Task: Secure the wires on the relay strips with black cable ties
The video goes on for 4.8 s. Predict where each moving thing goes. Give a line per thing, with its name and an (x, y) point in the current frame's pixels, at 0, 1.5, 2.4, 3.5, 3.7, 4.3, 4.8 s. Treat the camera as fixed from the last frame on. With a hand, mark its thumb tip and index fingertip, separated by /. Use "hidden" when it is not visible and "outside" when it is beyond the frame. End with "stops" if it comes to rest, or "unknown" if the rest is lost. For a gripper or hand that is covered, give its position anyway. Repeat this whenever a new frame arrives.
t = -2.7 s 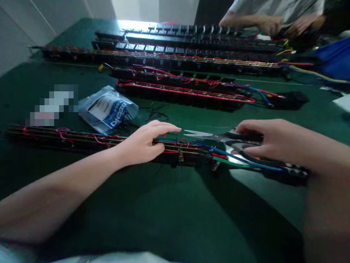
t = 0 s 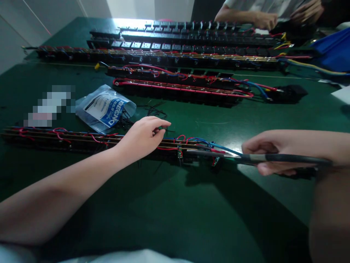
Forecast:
black-handled scissors: hidden (228, 157) (223, 124) (210, 120) stops
small bunch of black cable ties: hidden hidden hidden hidden hidden (137, 124) (145, 118)
left hand: (164, 129)/(171, 125) (179, 168)/(176, 168) (164, 126)/(164, 127) (128, 119)/(130, 119) (130, 121)/(131, 121) (130, 119)/(129, 122) (135, 116)/(134, 117)

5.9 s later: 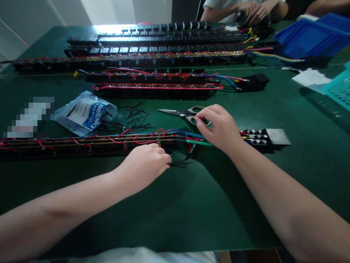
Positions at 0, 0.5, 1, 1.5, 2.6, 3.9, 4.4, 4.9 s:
small bunch of black cable ties: (176, 164) (172, 164) (169, 165) stops
single black cable tie: hidden (171, 158) (185, 131) (190, 132) (183, 135) (180, 135) (181, 132) (182, 131)
left hand: (167, 162)/(167, 165) (170, 155)/(170, 155) (183, 131)/(183, 130) (177, 128)/(179, 130) (177, 130)/(179, 133) (176, 130)/(182, 125) (177, 128)/(181, 128) (178, 128)/(182, 130)
right hand: (198, 119)/(195, 122) (187, 133)/(186, 136) (185, 138)/(184, 138) (195, 125)/(198, 124) (189, 139)/(187, 142) (184, 136)/(184, 143) (185, 135)/(183, 138) (185, 132)/(184, 134)

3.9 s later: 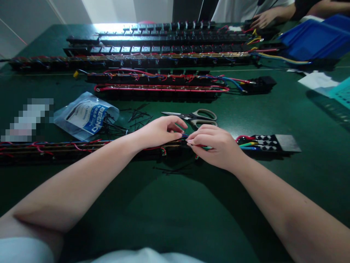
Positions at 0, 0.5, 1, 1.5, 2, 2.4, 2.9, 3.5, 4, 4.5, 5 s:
right hand: (191, 142)/(191, 150) (191, 141)/(189, 144) (192, 137)/(190, 140) (190, 137)/(189, 138) (190, 137)/(190, 138) (189, 137)/(189, 138) (189, 137)/(189, 138) (192, 137)/(190, 138) (192, 134)/(190, 137) (193, 133)/(191, 137) (193, 132)/(193, 136)

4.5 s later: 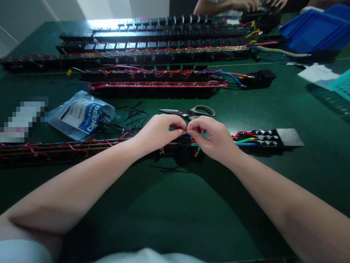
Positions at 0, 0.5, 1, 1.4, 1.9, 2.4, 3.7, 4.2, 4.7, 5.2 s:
left hand: (183, 131)/(187, 132) (183, 131)/(187, 133) (183, 130)/(185, 131) (185, 126)/(184, 128) (183, 127)/(184, 128) (182, 125)/(183, 125) (183, 125)/(183, 126) (181, 127)/(181, 129) stops
right hand: (190, 130)/(189, 134) (191, 129)/(191, 132) (190, 132)/(188, 133) (188, 136)/(186, 135) stops

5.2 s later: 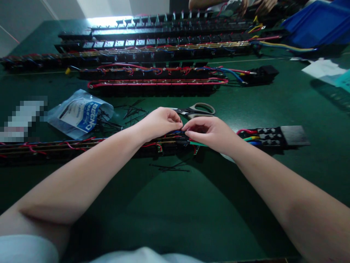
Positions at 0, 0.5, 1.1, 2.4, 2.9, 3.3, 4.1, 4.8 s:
black-handled scissors: (189, 111) (189, 111) (189, 111) (205, 118) (217, 129) (203, 134) (203, 134) (202, 120)
left hand: (182, 126)/(182, 128) (183, 125)/(181, 127) (183, 123)/(182, 123) (182, 116)/(179, 118) (179, 117)/(178, 119) (183, 116)/(182, 119) (184, 116)/(182, 118) (177, 112)/(175, 110)
right hand: (185, 134)/(182, 133) (185, 133)/(182, 132) (198, 119)/(192, 119) (204, 135)/(206, 121) (218, 143)/(221, 134) (204, 147)/(209, 134) (204, 148)/(210, 133) (203, 132)/(210, 124)

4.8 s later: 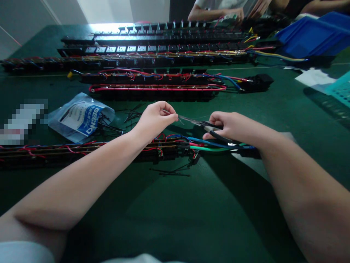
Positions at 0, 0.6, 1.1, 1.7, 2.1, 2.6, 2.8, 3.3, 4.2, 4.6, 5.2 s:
black-handled scissors: (201, 125) (198, 119) (197, 118) (197, 118) (197, 117) (204, 111) (199, 112) (158, 141) (161, 151) (160, 150) (160, 153)
left hand: (177, 117)/(175, 115) (177, 125)/(175, 127) (137, 119)/(138, 122) (126, 137)/(124, 137) (123, 153)/(124, 141) (115, 162)/(124, 161) (119, 162)/(126, 163) (111, 161)/(116, 160) (111, 158)/(114, 162) (108, 150)/(112, 154) (110, 158)/(112, 160)
right hand: (202, 136)/(209, 129) (203, 125)/(201, 121) (203, 125)/(201, 120) (202, 125)/(202, 120) (202, 125)/(203, 120) (198, 123)/(208, 111) (190, 128)/(202, 113) (153, 162)/(164, 148) (157, 167)/(179, 159) stops

